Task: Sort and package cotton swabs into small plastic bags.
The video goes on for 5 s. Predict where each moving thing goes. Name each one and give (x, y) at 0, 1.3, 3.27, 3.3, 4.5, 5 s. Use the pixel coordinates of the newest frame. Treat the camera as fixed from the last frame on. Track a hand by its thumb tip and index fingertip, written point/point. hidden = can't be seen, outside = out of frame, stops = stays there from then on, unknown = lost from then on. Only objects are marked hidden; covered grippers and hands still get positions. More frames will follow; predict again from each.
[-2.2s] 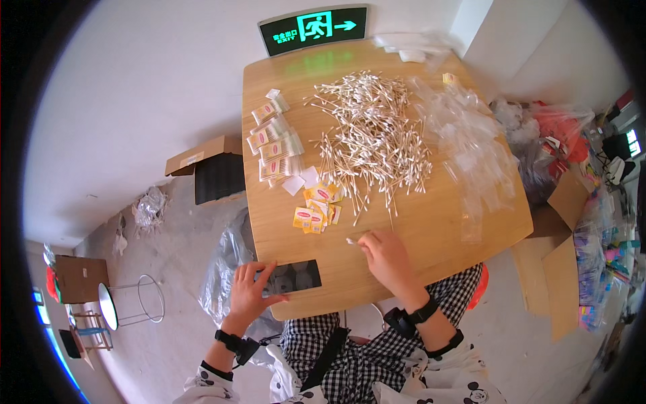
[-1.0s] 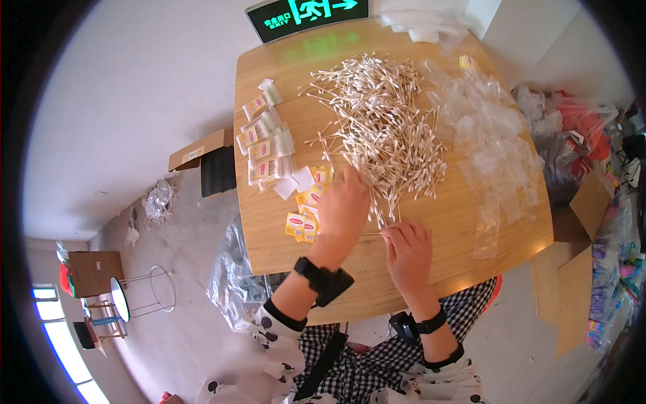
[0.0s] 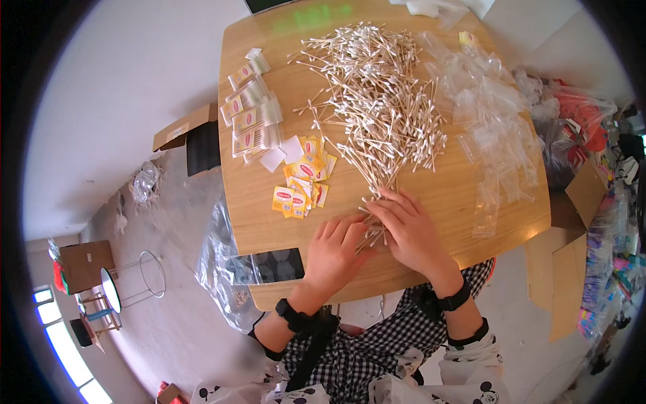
bunch of cotton swabs: (371, 228) (352, 241) (349, 232) stops
single cotton swab: hidden hidden (426, 239) (426, 238) (361, 250) hidden
left hand: (362, 241)/(365, 229) (342, 256)/(344, 249) (389, 260)/(354, 211) (389, 257)/(354, 206) (308, 270)/(301, 262) (301, 283)/(294, 281)
right hand: (386, 229)/(370, 203) (368, 234)/(358, 226) (425, 249)/(429, 238) (427, 250)/(431, 240) (380, 253)/(383, 250) (342, 276)/(339, 268)

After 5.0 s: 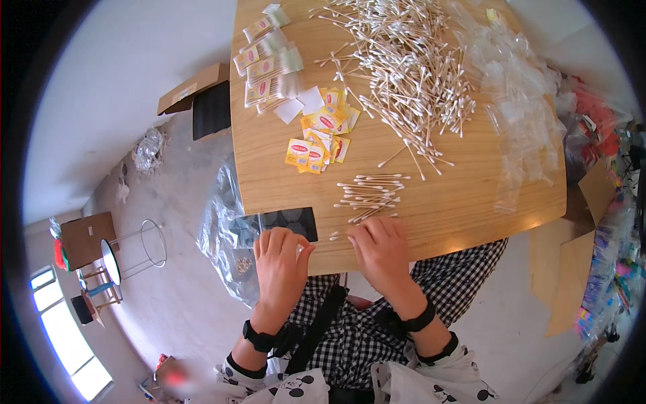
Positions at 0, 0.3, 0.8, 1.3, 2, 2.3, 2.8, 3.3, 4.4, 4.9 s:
left hand: (310, 248)/(303, 246) (345, 252)/(343, 248) (363, 199)/(360, 192) (378, 236)/(377, 228) (359, 247)/(364, 225) (391, 238)/(370, 184) (398, 225)/(369, 168) (402, 226)/(369, 167) (386, 283)/(375, 232) (380, 285)/(376, 237)
right hand: (356, 242)/(353, 233) (381, 244)/(384, 232) (410, 220)/(412, 208) (394, 227)/(394, 213) (515, 280)/(521, 271) (442, 244)/(448, 229) (398, 207)/(399, 193) (421, 215)/(426, 208) (393, 216)/(394, 209) (401, 224)/(402, 218)

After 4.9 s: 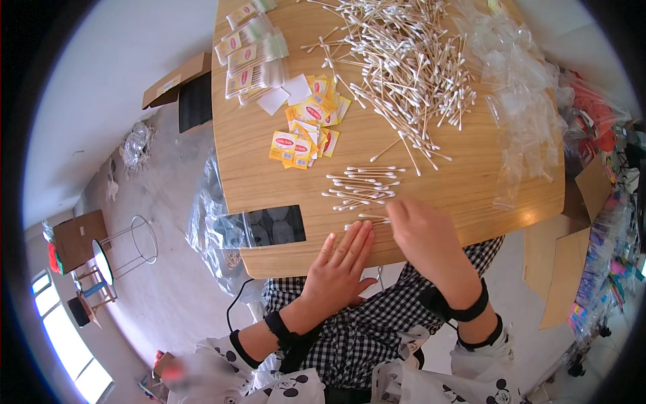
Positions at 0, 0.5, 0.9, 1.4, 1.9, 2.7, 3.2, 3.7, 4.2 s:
bunch of cotton swabs: (362, 190) (362, 190) (362, 190) (362, 190) (362, 190) (365, 179) (369, 202) (369, 199) (368, 206)
left hand: (373, 282)/(368, 234) (345, 206)/(345, 194) (346, 205)/(342, 197) (339, 213)/(335, 207) (358, 246)/(358, 243) (406, 214)/(375, 151) (346, 215)/(310, 161) (290, 190)/(317, 143) (316, 229)/(300, 173)
right hand: (395, 221)/(396, 215) (500, 284)/(502, 279) (482, 265)/(487, 253) (446, 261)/(449, 247) (439, 260)/(442, 247) (434, 244)/(437, 231) (421, 192)/(420, 169) (415, 183)/(401, 157) (442, 219)/(421, 179)

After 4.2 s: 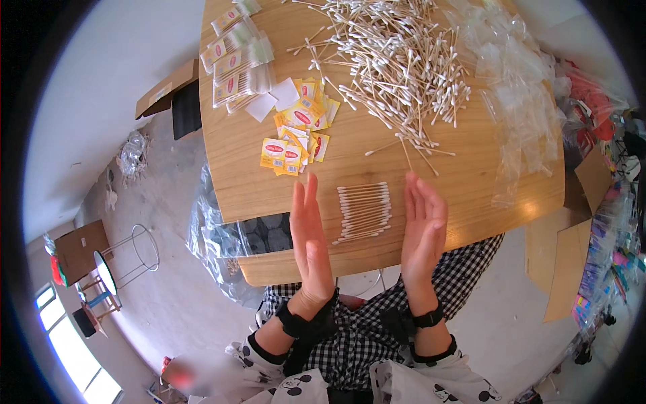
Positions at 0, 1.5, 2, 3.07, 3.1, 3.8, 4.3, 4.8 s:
left hand: (311, 238)/(294, 179) (329, 210)/(311, 149) (328, 237)/(274, 170) unknown
right hand: (440, 222)/(419, 181) (413, 210)/(397, 167) (453, 221)/(447, 186) (400, 219)/(394, 227) (400, 219)/(394, 227) (404, 214)/(393, 218) (405, 213)/(395, 214) (406, 211)/(395, 210)

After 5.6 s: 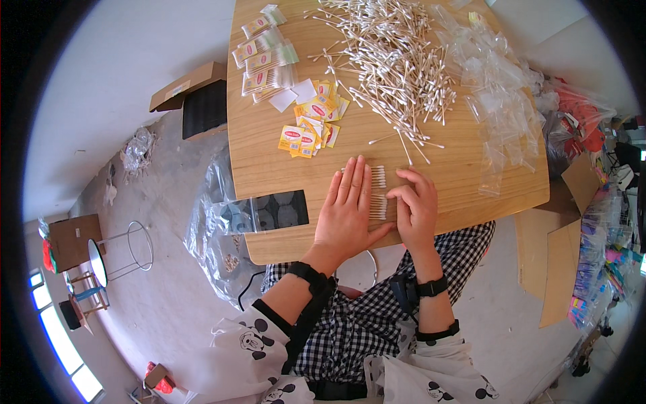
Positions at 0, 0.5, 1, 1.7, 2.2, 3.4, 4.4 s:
bunch of cotton swabs: hidden (367, 200) (367, 203) (368, 209) (367, 203) (334, 212) (291, 210)
small clear plastic bag: (245, 215) (245, 215) (245, 215) (245, 215) (245, 215) (245, 215) (264, 216)
small bunch of a few cotton swabs: hidden (376, 174) (375, 173) (386, 150) stops
right hand: (400, 196)/(391, 192) (399, 194)/(389, 186) (398, 195)/(389, 189) (414, 171)/(413, 166) (423, 197)/(411, 173) (342, 188)/(339, 155) (307, 183)/(292, 151)

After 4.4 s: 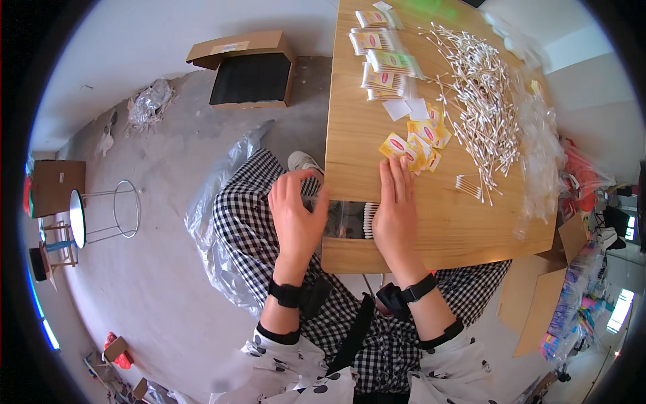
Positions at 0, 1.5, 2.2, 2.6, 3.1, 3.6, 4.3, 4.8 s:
bunch of cotton swabs: (376, 220) (353, 220) (341, 217) stops
small clear plastic bag: (338, 219) (333, 220) (325, 219) stops
yellow label card: (394, 146) (394, 146) (394, 146) (394, 146) (400, 144) (364, 224) (357, 216) (344, 216)
left hand: (322, 189)/(309, 172) (337, 237)/(342, 198) (337, 237)/(338, 195) (342, 231)/(339, 180) (336, 206)/(323, 196) (341, 212)/(322, 207) stops
right hand: (388, 195)/(385, 160) (359, 193)/(359, 158) (346, 191)/(348, 156) (364, 183)/(373, 152) (397, 148)/(406, 138) (365, 223)/(377, 219) (360, 216)/(372, 216) (350, 213)/(358, 215)

